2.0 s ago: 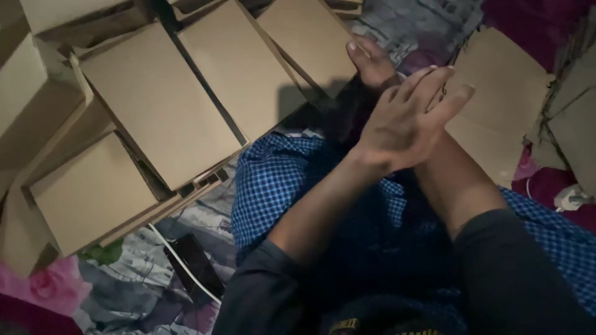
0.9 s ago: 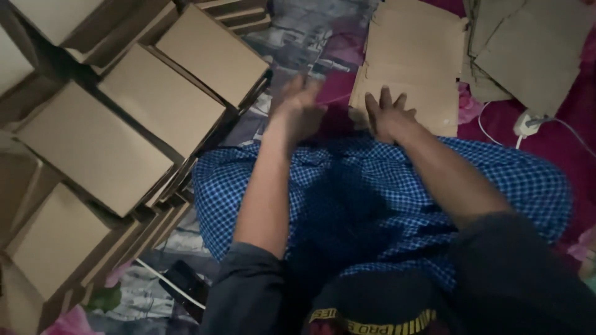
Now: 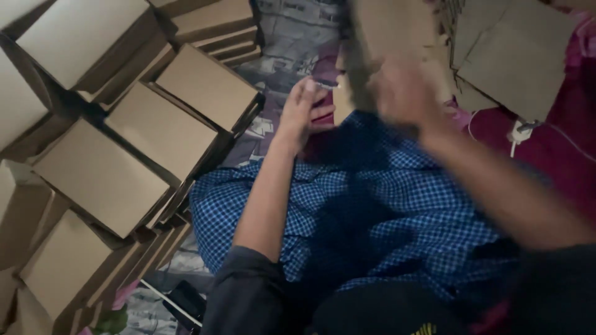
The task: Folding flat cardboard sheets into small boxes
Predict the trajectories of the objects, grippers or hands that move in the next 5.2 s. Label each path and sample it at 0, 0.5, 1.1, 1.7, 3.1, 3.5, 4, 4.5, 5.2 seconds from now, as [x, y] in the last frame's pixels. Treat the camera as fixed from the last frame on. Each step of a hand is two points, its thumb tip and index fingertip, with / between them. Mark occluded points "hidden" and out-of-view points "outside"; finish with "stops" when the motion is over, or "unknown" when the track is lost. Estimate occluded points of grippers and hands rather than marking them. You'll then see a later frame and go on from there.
brown die-cut cardboard box sheet: [396, 47] [322, 61] [291, 61] [225, 55] [346, 82] [342, 99] [349, 120] [359, 121] [365, 86]
left hand: [310, 82]/[312, 78] [302, 97]/[300, 90] [276, 93]/[265, 82] [219, 91]/[211, 78] [342, 98]/[344, 64] [356, 95]/[363, 87] [350, 99]/[358, 93] [335, 86]/[344, 82] [373, 118]/[354, 78]
right hand: [383, 86]/[374, 83] [376, 75]/[387, 76] [402, 102]/[388, 95] [430, 99]/[467, 78] [372, 85]/[375, 82] [369, 92]/[371, 87] [364, 100]/[363, 94] [377, 105]/[367, 96] [373, 84]/[366, 84]

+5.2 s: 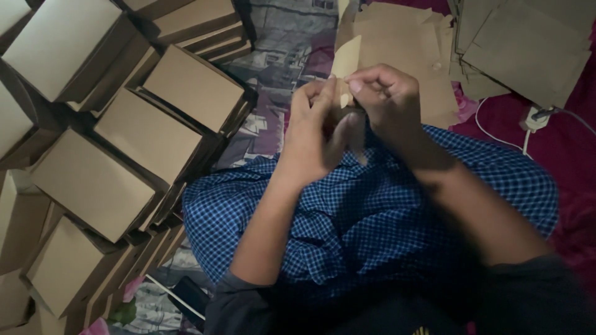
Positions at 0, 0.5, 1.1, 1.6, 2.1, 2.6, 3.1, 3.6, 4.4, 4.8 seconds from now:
brown die-cut cardboard box sheet: [347, 84] [331, 85] [331, 87] [330, 89] [332, 86] [324, 88] [314, 94] [314, 98] [317, 98] [352, 69]
left hand: [353, 119]/[333, 76] [324, 109]/[318, 115] [318, 111]/[308, 122] [317, 116]/[310, 124] [323, 117]/[316, 122] [320, 106]/[319, 109] [315, 109]/[320, 97] [314, 122]/[320, 113] [319, 126]/[323, 117] [276, 102]/[261, 79]
right hand: [354, 82]/[348, 81] [335, 111]/[344, 85] [331, 116]/[333, 92] [332, 119]/[334, 98] [331, 123]/[332, 102] [333, 113]/[329, 103] [334, 117]/[323, 113] [334, 120]/[325, 112] [333, 116]/[330, 102] [356, 85]/[348, 93]

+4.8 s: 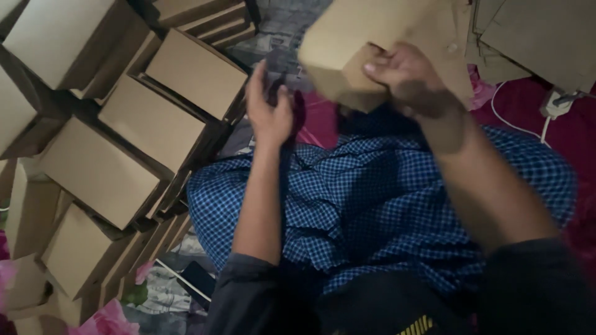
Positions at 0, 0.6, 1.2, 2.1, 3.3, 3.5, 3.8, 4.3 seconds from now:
brown die-cut cardboard box sheet: [359, 51] [320, 65] [330, 77] [333, 99] [281, 67] [294, 80] [308, 93] [307, 96]
left hand: [280, 87]/[264, 63] [288, 95]/[276, 81] [306, 116]/[315, 121] [306, 120]/[289, 124] [315, 85]/[318, 86] [327, 91]/[326, 85] [327, 93]/[323, 86] [328, 96]/[324, 85]
right hand: [362, 69]/[354, 77] [393, 45]/[395, 30] [348, 111]/[326, 95] [345, 89]/[343, 93] [336, 89]/[343, 71] [332, 87]/[350, 68] [344, 80]/[353, 68] [339, 87]/[350, 74]

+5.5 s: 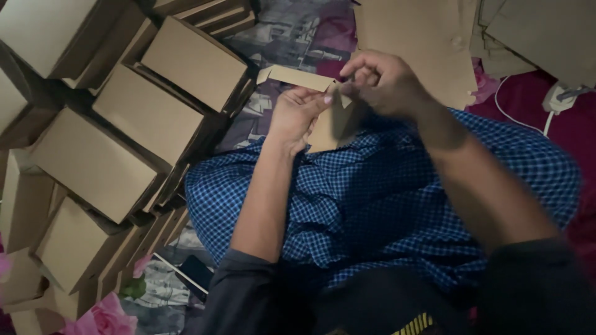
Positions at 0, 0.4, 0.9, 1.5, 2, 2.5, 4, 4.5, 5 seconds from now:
brown die-cut cardboard box sheet: [321, 102] [319, 103] [324, 98] [324, 104] [326, 92] [353, 71] [362, 67] [362, 67] [348, 63]
left hand: [332, 96]/[331, 96] [327, 93]/[325, 95] [311, 80]/[321, 80] [309, 84]/[322, 72] [330, 131]/[329, 108] [304, 87]/[311, 88] [328, 106]/[337, 90] [336, 109]/[337, 98] [375, 172]/[379, 87]
right hand: [341, 89]/[343, 79] [329, 94]/[335, 88] [331, 96]/[340, 72] [328, 137]/[313, 96] [340, 136]/[325, 102] [346, 92]/[370, 88] [350, 87]/[351, 87] [352, 86]/[351, 85] [356, 100]/[334, 89]

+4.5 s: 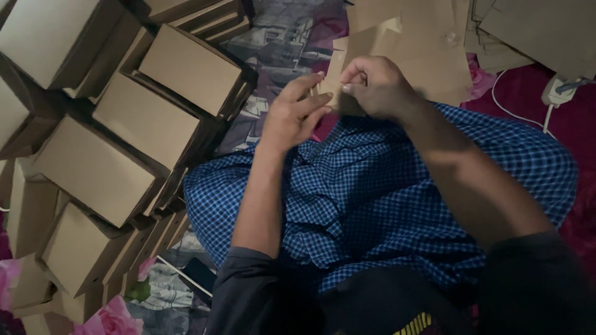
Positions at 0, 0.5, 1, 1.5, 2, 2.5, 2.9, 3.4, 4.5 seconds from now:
brown die-cut cardboard box sheet: [354, 65] [340, 62] [339, 35] [324, 36] [291, 54] [289, 70] [319, 87] [337, 74] [327, 87]
left hand: [328, 108]/[329, 97] [362, 168]/[364, 85] [313, 315]/[361, 250] [279, 286]/[310, 238] [227, 53]/[201, 37] [232, 67]/[245, 53] [289, 83]/[292, 62] [314, 99]/[325, 86] [299, 103]/[314, 81]
right hand: [346, 85]/[344, 84] [349, 99]/[326, 88] [330, 95]/[330, 103] [339, 94]/[333, 97] [326, 121]/[324, 125] [341, 122]/[336, 128] [332, 92]/[333, 77] [333, 79]/[351, 80] [330, 84]/[336, 76]

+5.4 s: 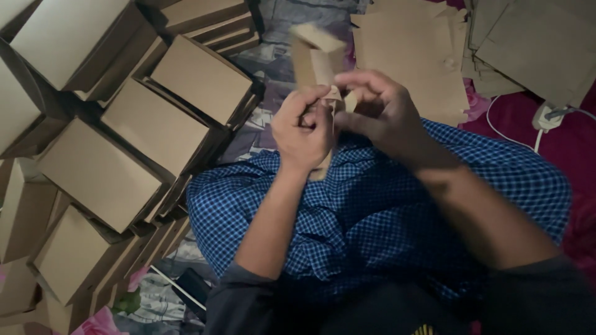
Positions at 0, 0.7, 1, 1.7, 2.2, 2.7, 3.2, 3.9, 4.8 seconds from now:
brown die-cut cardboard box sheet: [321, 88] [322, 106] [326, 103] [314, 78] [312, 78] [312, 78] [308, 85] [310, 89] [315, 59]
left hand: [323, 96]/[329, 88] [316, 114]/[320, 93] [330, 114]/[327, 92] [336, 109]/[333, 99] [338, 108]/[329, 90] [343, 112]/[336, 91] [339, 108]/[333, 95] [328, 104]/[329, 99] [328, 102]/[324, 80]
right hand: [334, 120]/[337, 85] [324, 112]/[334, 114] [338, 110]/[341, 116] [349, 108]/[356, 108] [353, 109]/[357, 109] [358, 109]/[360, 112] [347, 110]/[347, 109] [347, 107]/[344, 102] [346, 101]/[343, 92]

